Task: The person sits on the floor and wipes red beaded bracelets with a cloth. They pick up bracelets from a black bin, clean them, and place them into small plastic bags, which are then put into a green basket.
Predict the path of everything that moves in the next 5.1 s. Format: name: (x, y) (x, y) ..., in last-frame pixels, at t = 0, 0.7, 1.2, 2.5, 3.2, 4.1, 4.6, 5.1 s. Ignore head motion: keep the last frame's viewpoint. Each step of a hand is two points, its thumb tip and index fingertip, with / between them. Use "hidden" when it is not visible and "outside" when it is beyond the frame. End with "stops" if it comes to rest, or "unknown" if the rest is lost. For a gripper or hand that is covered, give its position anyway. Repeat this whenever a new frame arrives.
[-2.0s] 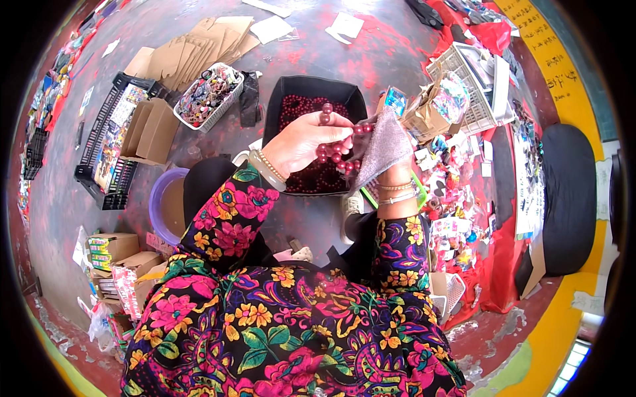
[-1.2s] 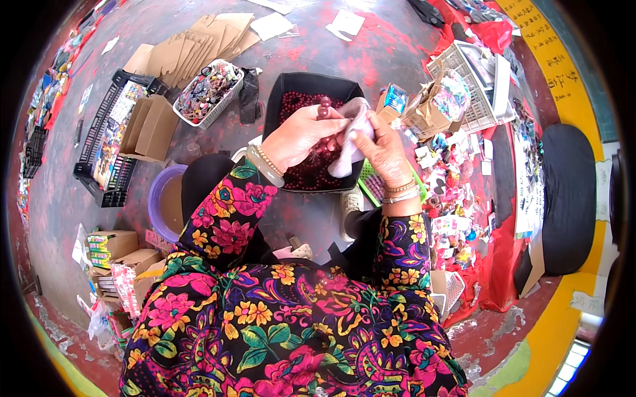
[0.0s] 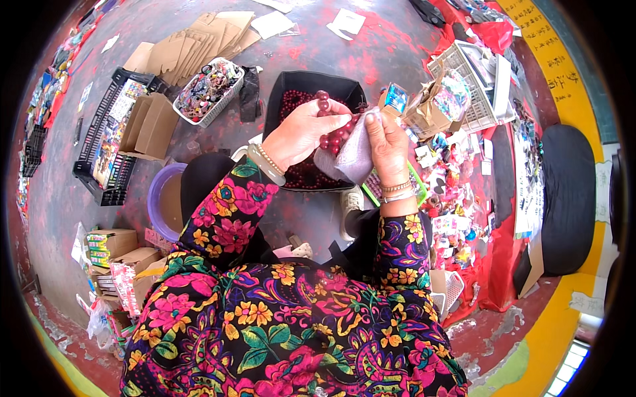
red beaded bracelet: (334, 127) (344, 136) (312, 101) (331, 113) (332, 113) (337, 120) (346, 131) (333, 138)
lilac cleaning cloth: (352, 154) (360, 152) (400, 127) (351, 145) (359, 153) (367, 146) (370, 153) (362, 149)
left hand: (343, 119)/(351, 116) (347, 122)/(358, 130) (318, 94)/(324, 93) (348, 122)/(349, 115) (337, 110)/(337, 106) (339, 112)/(347, 110) (352, 128)/(355, 129) (344, 116)/(351, 121)
right hand: (368, 118)/(367, 127) (381, 114)/(362, 120) (433, 121)/(406, 106) (365, 119)/(354, 116) (366, 128)/(361, 123) (382, 127)/(367, 128) (375, 135)/(371, 129) (376, 128)/(369, 120)

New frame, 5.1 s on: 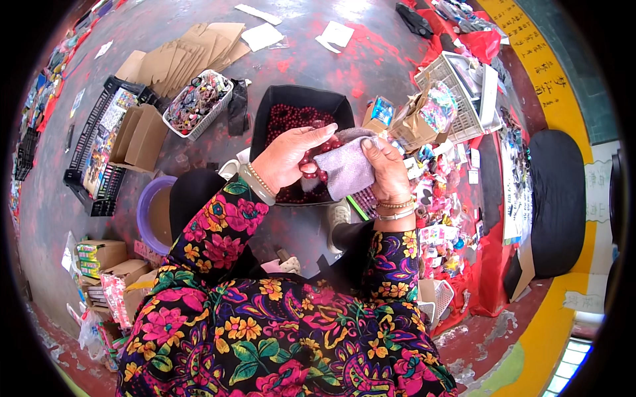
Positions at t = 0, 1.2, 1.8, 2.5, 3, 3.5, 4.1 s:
red beaded bracelet: (318, 156) (322, 145) (328, 143) (326, 139) (318, 137) (319, 136) (320, 131)
left hand: (328, 133)/(336, 138) (332, 143)/(337, 147) (334, 143)/(338, 144) (344, 157)/(343, 151) (331, 143)/(337, 138) (324, 132)/(332, 129) (337, 151)/(336, 143)
right hand: (361, 145)/(353, 137) (367, 138)/(355, 140) (373, 144)/(366, 136) (355, 142)/(352, 139) (353, 150)/(348, 136) (353, 143)/(347, 133) (351, 143)/(344, 138)

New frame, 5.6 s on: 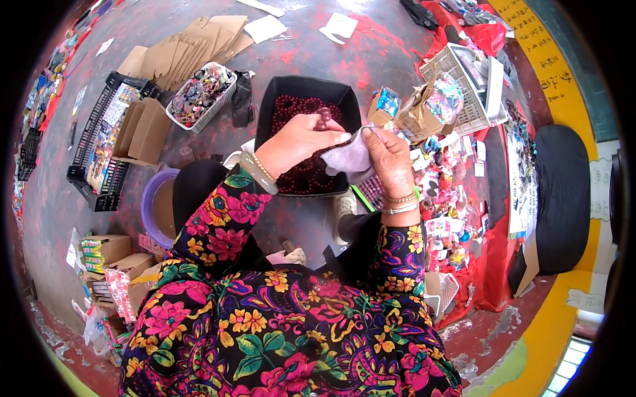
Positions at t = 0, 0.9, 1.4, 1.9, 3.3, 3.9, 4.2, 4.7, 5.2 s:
red beaded bracelet: (325, 123) (323, 127) (324, 128) (326, 133) (297, 118) (310, 124) (297, 118) (320, 118) (349, 137)
lilac cleaning cloth: (350, 156) (359, 146) (348, 165) (355, 160) (352, 188) (333, 191) (320, 175) (337, 153) (320, 121)
left hand: (341, 134)/(344, 138) (329, 120)/(333, 119) (330, 122)/(335, 120) (330, 123)/(334, 123) (308, 110)/(317, 115) (313, 118)/(321, 120) (311, 110)/(320, 111) (329, 129)/(330, 124) (357, 151)/(359, 142)
right hand: (363, 134)/(358, 143) (374, 132)/(363, 131) (348, 152)/(346, 145) (368, 126)/(362, 141) (339, 153)/(345, 158) (340, 162)/(344, 172) (326, 154)/(326, 155) (359, 130)/(351, 126) (348, 120)/(340, 123)

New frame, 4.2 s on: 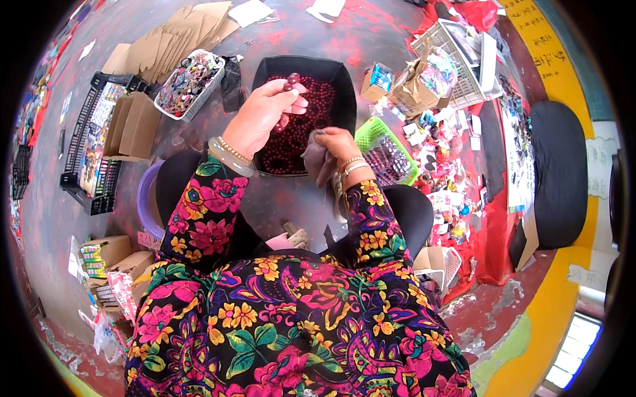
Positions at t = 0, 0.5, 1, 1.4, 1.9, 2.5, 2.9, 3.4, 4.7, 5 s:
red beaded bracelet: (288, 99) (312, 98) (344, 117) (328, 98) (321, 128) (323, 124) (316, 113) (319, 104) (324, 110) (322, 134)
lilac cleaning cloth: (318, 158) (332, 135) (314, 101) (352, 93) (345, 113) (336, 119) (341, 110) (343, 109) (347, 107) (347, 120)
left hand: (303, 90)/(312, 91) (322, 109)/(323, 104) (354, 132)/(355, 123) (329, 100)/(334, 116) (329, 100)/(336, 112) (327, 99)/(336, 116) (320, 94)/(329, 101) (309, 84)/(322, 85) (318, 93)/(333, 96) (333, 106)/(337, 121)
right hand: (323, 136)/(324, 137) (355, 109)/(346, 105) (343, 99)/(335, 103) (352, 86)/(333, 83) (354, 84)/(344, 90) (344, 86)/(333, 98) (350, 94)/(338, 85) (351, 92)/(345, 78) (363, 90)/(351, 88) (354, 96)/(345, 101)

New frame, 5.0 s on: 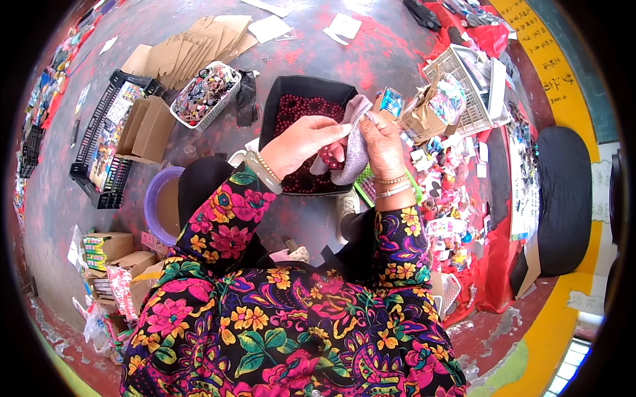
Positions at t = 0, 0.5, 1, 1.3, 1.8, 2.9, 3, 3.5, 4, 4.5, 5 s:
red beaded bracelet: (332, 153) (335, 142) (330, 135) (339, 139) (338, 133) (336, 146) (333, 144) (337, 145) (332, 138) (331, 138) (335, 148)
left hand: (343, 127)/(345, 141) (340, 122)/(347, 130) (327, 107)/(342, 115) (337, 121)/(348, 125) (329, 112)/(343, 116) (340, 124)/(347, 131) (335, 120)/(343, 125) (339, 119)/(347, 131) (332, 114)/(344, 120) (329, 112)/(339, 118) (338, 120)/(348, 129)

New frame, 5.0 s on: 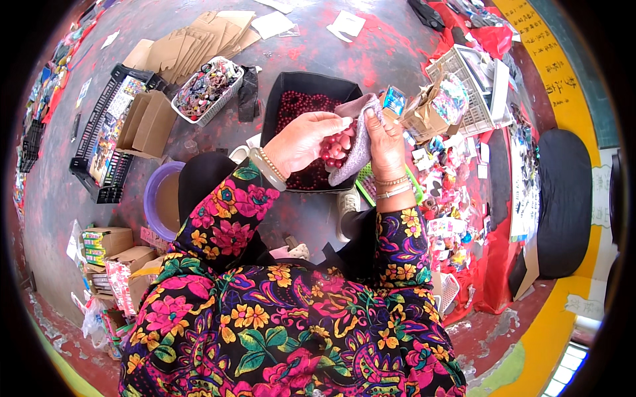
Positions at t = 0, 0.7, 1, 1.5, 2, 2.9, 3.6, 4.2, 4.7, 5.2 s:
red beaded bracelet: (337, 145) (333, 139) (335, 130) (332, 130) (330, 143) (331, 144) (333, 139) (330, 144) (333, 138) (332, 135)
lilac cleaning cloth: (359, 139) (356, 141) (356, 125) (356, 128) (353, 140) (354, 143) (356, 139) (353, 141) (354, 134) (354, 133)
left hand: (341, 118)/(350, 127) (336, 113)/(343, 118) (330, 107)/(342, 109) (331, 105)/(343, 116) (336, 110)/(342, 128) (339, 113)/(344, 130) (335, 109)/(344, 122) (338, 115)/(343, 133) (334, 110)/(348, 118) (331, 108)/(344, 116)
right hand: (369, 111)/(359, 121) (370, 111)/(359, 116) (362, 118)/(355, 117) (361, 118)/(354, 117) (358, 121)/(348, 126) (359, 120)/(349, 123) (362, 114)/(349, 119) (354, 119)/(344, 126) (357, 119)/(349, 117) (357, 119)/(349, 118)

